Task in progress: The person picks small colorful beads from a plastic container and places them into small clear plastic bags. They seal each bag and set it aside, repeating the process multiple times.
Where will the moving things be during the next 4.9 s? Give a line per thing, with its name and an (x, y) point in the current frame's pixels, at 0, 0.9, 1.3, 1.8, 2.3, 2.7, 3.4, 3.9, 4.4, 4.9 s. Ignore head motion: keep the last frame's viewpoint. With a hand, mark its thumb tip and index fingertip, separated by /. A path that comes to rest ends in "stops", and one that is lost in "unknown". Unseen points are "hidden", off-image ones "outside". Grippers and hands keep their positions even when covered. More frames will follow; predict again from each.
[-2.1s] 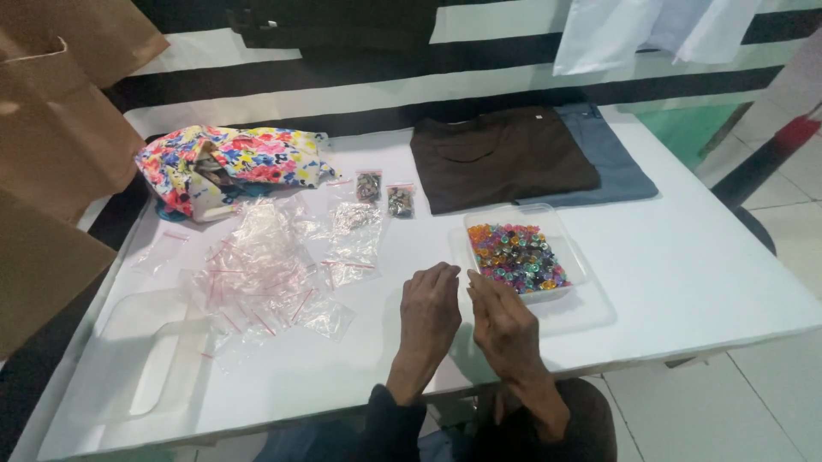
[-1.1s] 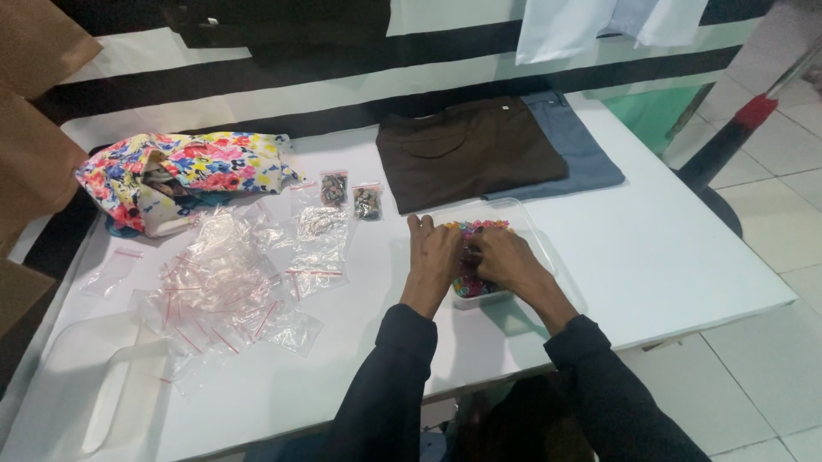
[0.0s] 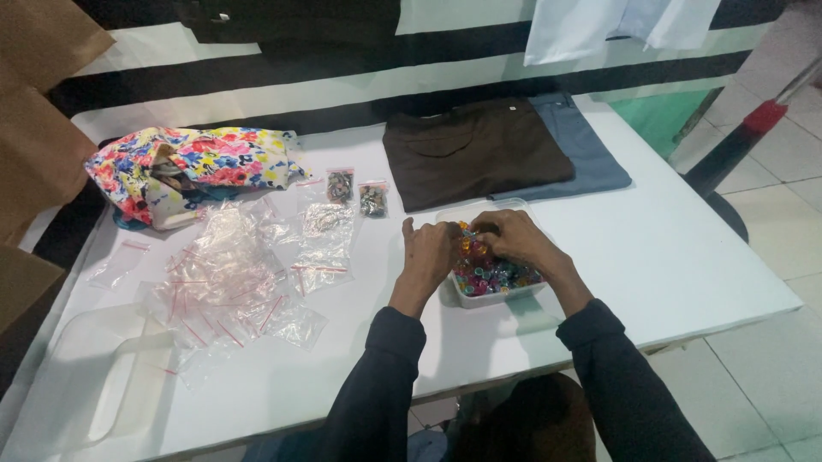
orange beads: hidden hidden (431, 262) (357, 323) (362, 325) stops
left hand: (451, 247)/(457, 236) (453, 247)/(459, 238) (427, 273)/(426, 264) (353, 335)/(353, 330) (349, 337)/(354, 327) (352, 337)/(351, 322) (447, 275)/(451, 269) (453, 245)/(455, 243) (451, 252)/(453, 235) (451, 247)/(455, 232)
right hand: (480, 236)/(473, 229) (472, 244)/(467, 232) (435, 266)/(432, 260) (358, 328)/(358, 321) (360, 329)/(359, 320) (359, 329)/(358, 317) (482, 247)/(482, 242) (465, 248)/(470, 242) (475, 235)/(471, 228) (467, 248)/(465, 249)

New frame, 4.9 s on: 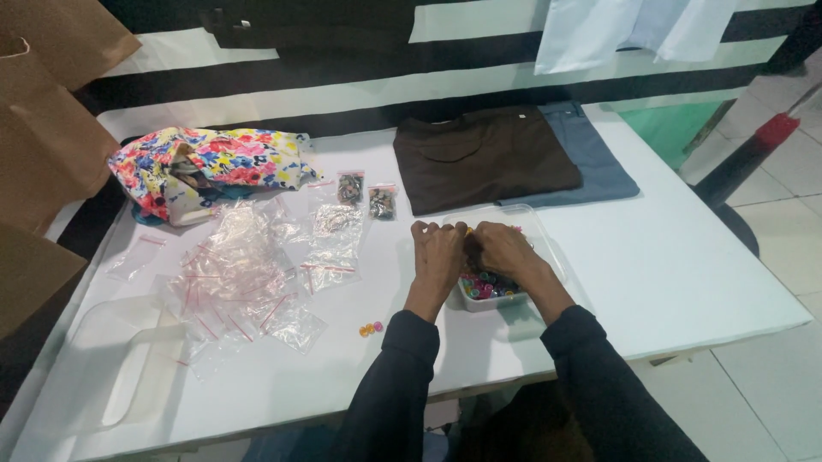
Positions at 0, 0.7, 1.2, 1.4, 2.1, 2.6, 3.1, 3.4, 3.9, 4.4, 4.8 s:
orange beads: hidden hidden (401, 330) (393, 333) (368, 344) stops
left hand: (457, 250)/(462, 236) (459, 249)/(466, 234) (348, 337)/(343, 331) (343, 362)/(337, 353) (353, 351)/(350, 334) (354, 349)/(353, 336) (357, 350)/(355, 335) (357, 349)/(356, 333) (365, 350)/(365, 331) (361, 344)/(362, 329) (423, 298)/(428, 287)
right hand: (473, 252)/(471, 253) (478, 244)/(471, 238) (403, 339)/(397, 325) (382, 357)/(374, 343) (378, 347)/(372, 325) (374, 336)/(374, 326) (372, 343)/(368, 331) (373, 341)/(368, 330) (372, 343)/(365, 328) (372, 336)/(369, 331) (470, 266)/(471, 256)

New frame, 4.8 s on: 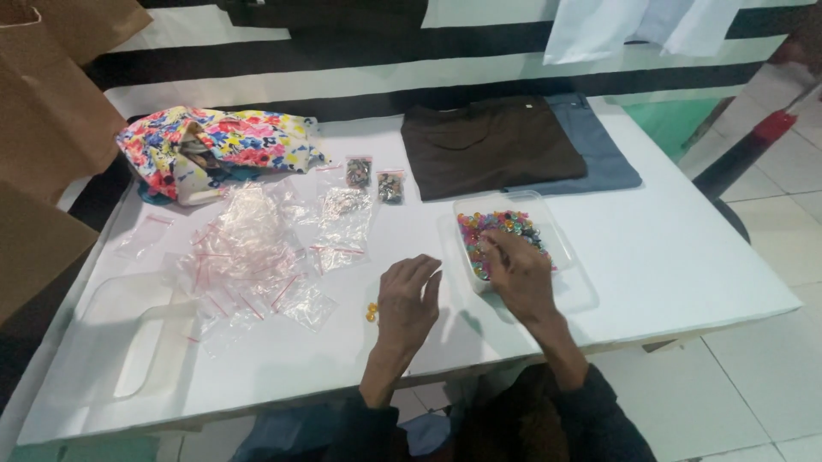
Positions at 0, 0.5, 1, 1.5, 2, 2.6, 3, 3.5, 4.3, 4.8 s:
left hand: (436, 274)/(441, 264) (474, 246)/(478, 241) (481, 246)/(483, 240) (487, 246)/(484, 231) (483, 233)/(485, 232) (478, 234)/(483, 235) (477, 234)/(484, 228) (480, 233)/(485, 225) (370, 331)/(368, 315) (375, 331)/(374, 315)
right hand: (482, 244)/(484, 235) (500, 243)/(491, 234) (516, 224)/(510, 217) (499, 232)/(497, 228) (490, 227)/(486, 217) (500, 234)/(497, 232) (502, 224)/(497, 218) (495, 233)/(488, 223) (408, 320)/(401, 310) (394, 325)/(391, 309)

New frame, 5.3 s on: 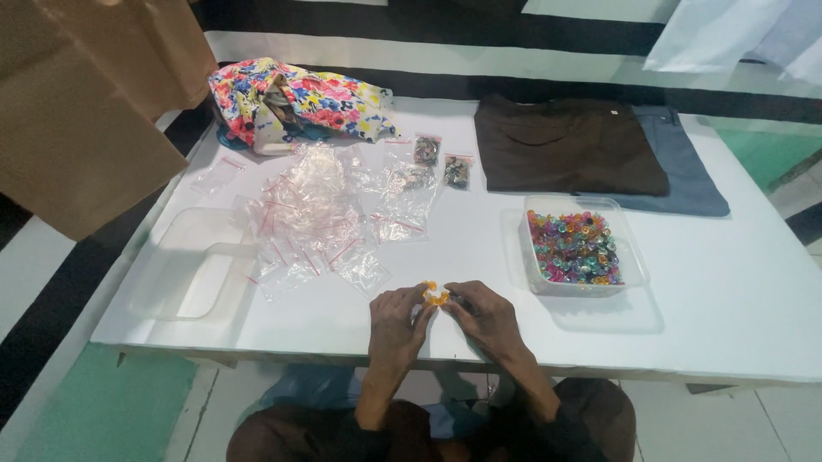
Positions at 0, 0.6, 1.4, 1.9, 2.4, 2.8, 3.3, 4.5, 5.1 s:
left hand: (434, 307)/(427, 288) (494, 284)/(493, 274) (544, 237)/(545, 229) (535, 227)/(545, 220) (531, 226)/(541, 223) (563, 258)/(558, 245) (564, 238)/(562, 220) (426, 311)/(420, 290) (433, 307)/(428, 287)
right hand: (447, 303)/(447, 287) (503, 280)/(507, 264) (541, 231)/(543, 227) (557, 227)/(552, 217) (547, 238)/(544, 231) (560, 227)/(548, 224) (569, 212)/(568, 203) (441, 315)/(448, 290) (446, 306)/(445, 299)

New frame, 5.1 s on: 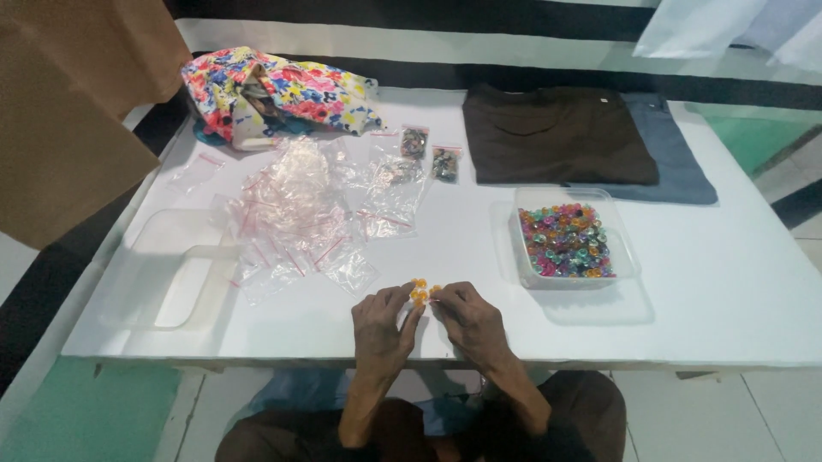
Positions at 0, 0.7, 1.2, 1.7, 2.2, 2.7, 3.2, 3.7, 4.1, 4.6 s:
small clear zip bag: (351, 268) (351, 268) (351, 268) (351, 268) (351, 268) (351, 268) (351, 268) (351, 268) (343, 280) (309, 311)
left hand: (421, 307)/(415, 286) (538, 242)/(549, 227) (533, 243)/(540, 234) (535, 232)/(546, 218) (454, 307)/(442, 282) (419, 316)/(414, 285) (419, 310)/(420, 283) (419, 309)/(410, 281) (353, 297)/(349, 297) (291, 303)/(288, 297)
right hand: (434, 306)/(433, 299) (556, 232)/(554, 225) (556, 212)/(548, 211) (552, 225)/(542, 216) (458, 308)/(456, 297) (435, 317)/(436, 288) (430, 306)/(429, 280) (432, 312)/(427, 279) (432, 313)/(429, 280) (442, 293)/(437, 272)

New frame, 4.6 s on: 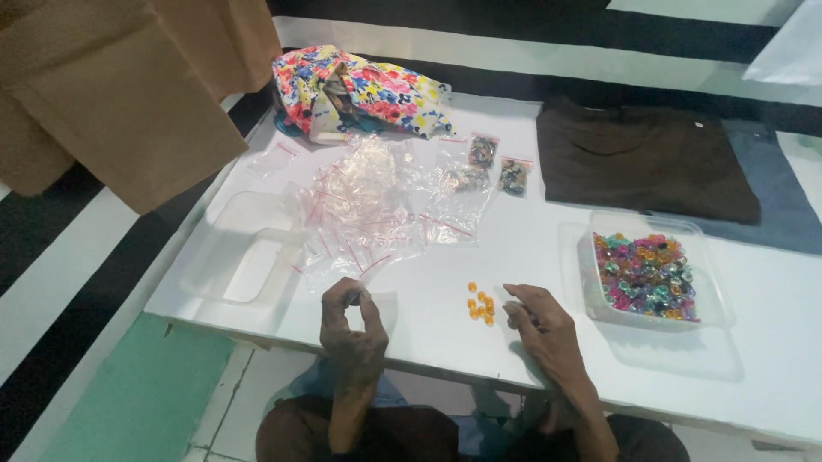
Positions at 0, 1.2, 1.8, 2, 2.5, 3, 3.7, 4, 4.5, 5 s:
small clear zip bag: (372, 305) (466, 327) (484, 338) (492, 342) (476, 334) (478, 321) (483, 329) (476, 339) (439, 317) (442, 312)
left hand: (361, 295)/(360, 289) (440, 318)/(440, 312) (488, 358)/(481, 332) (493, 365)/(486, 334) (471, 353)/(467, 336) (472, 346)/(469, 323) (489, 380)/(504, 348) (462, 372)/(474, 362) (439, 334)/(439, 320) (446, 328)/(440, 322)
right hand: (510, 310)/(505, 287) (505, 333)/(498, 326) (495, 358)/(484, 337) (498, 358)/(482, 343) (491, 361)/(488, 352) (499, 365)/(479, 333) (518, 379)/(496, 345) (516, 392)/(493, 356) (514, 331)/(504, 308) (500, 313)/(495, 305)

